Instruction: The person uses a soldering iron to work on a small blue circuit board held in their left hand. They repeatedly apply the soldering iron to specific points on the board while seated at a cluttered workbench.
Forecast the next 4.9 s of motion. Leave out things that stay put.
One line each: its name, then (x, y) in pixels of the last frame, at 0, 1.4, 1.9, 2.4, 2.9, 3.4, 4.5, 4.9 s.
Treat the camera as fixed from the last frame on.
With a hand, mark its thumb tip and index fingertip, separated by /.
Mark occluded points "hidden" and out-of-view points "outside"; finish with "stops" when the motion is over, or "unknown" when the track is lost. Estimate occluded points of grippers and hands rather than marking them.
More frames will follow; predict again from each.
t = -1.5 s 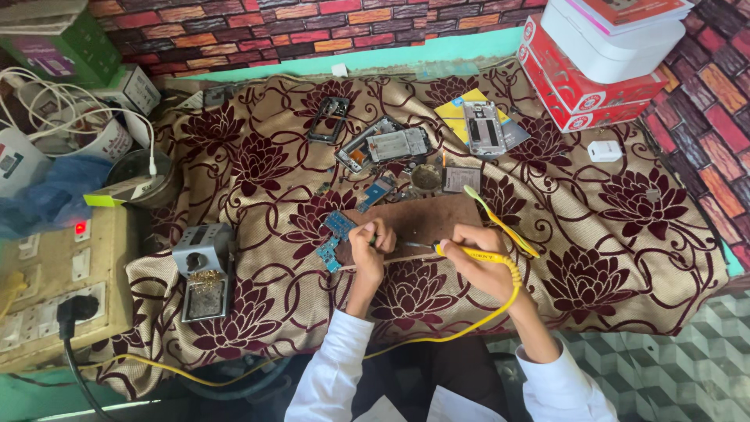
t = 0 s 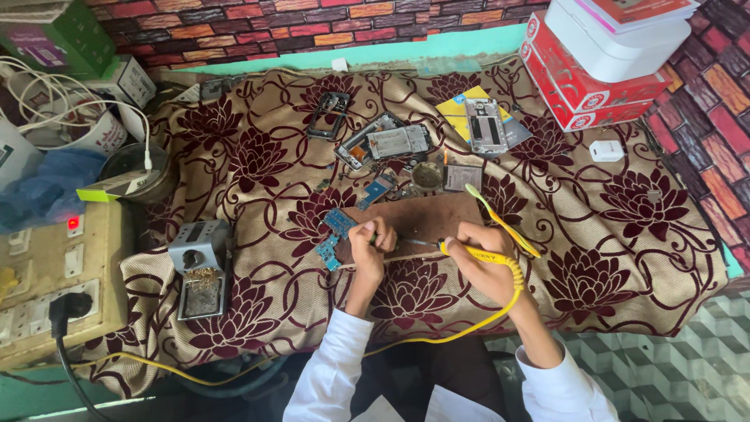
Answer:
thin dark tweezers: (374, 239) (375, 238) (374, 239) (375, 238) (359, 230) (358, 229) (363, 233) (365, 234)
left hand: (371, 225)/(376, 243) (370, 224)/(376, 244) (371, 225)/(376, 244) (371, 225)/(377, 243) (348, 218)/(360, 236) (348, 214)/(362, 232) (354, 217)/(367, 235) (362, 218)/(370, 236)
right hand: (449, 241)/(470, 256) (449, 244)/(467, 256) (450, 247)/(467, 261) (461, 251)/(471, 266) stops

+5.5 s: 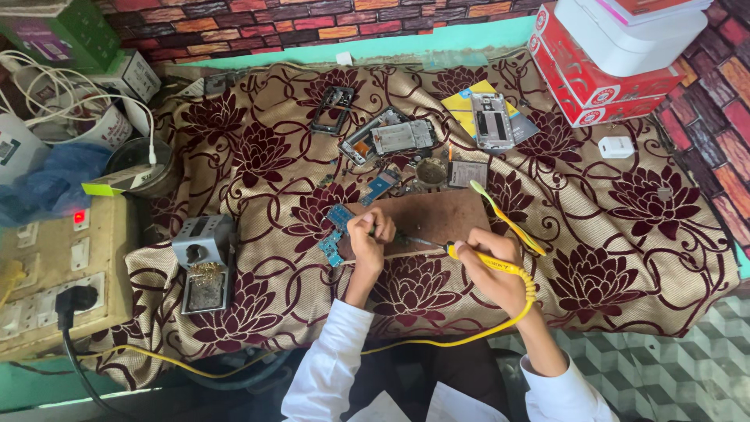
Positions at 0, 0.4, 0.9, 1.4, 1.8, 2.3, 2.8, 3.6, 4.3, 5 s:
yellow soldering iron: (465, 254) (466, 256) (463, 258) (473, 260) (467, 276) (459, 274) (455, 269) (454, 263) (451, 266) (467, 226)
right hand: (458, 245)/(477, 262) (458, 250)/(473, 264) (452, 255)/(469, 265) (471, 255)/(481, 273) (464, 269)/(478, 286) (457, 266)/(471, 285) (448, 261)/(463, 273) (449, 255)/(460, 270) (447, 259)/(455, 271) (464, 217)/(471, 234)

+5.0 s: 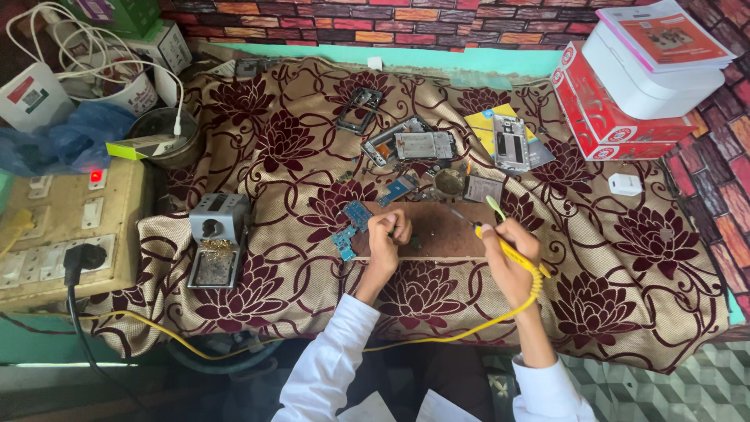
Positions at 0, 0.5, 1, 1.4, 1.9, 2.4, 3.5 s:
yellow soldering iron: (489, 237) (486, 207) (481, 200) (475, 278) (462, 300) (459, 303) (449, 309)
right hand: (486, 227)/(492, 245) (483, 197)/(490, 211) (479, 191)/(487, 205) (473, 269)/(479, 284) (458, 292)/(465, 302) (456, 296)/(461, 306) (441, 303)/(448, 315)

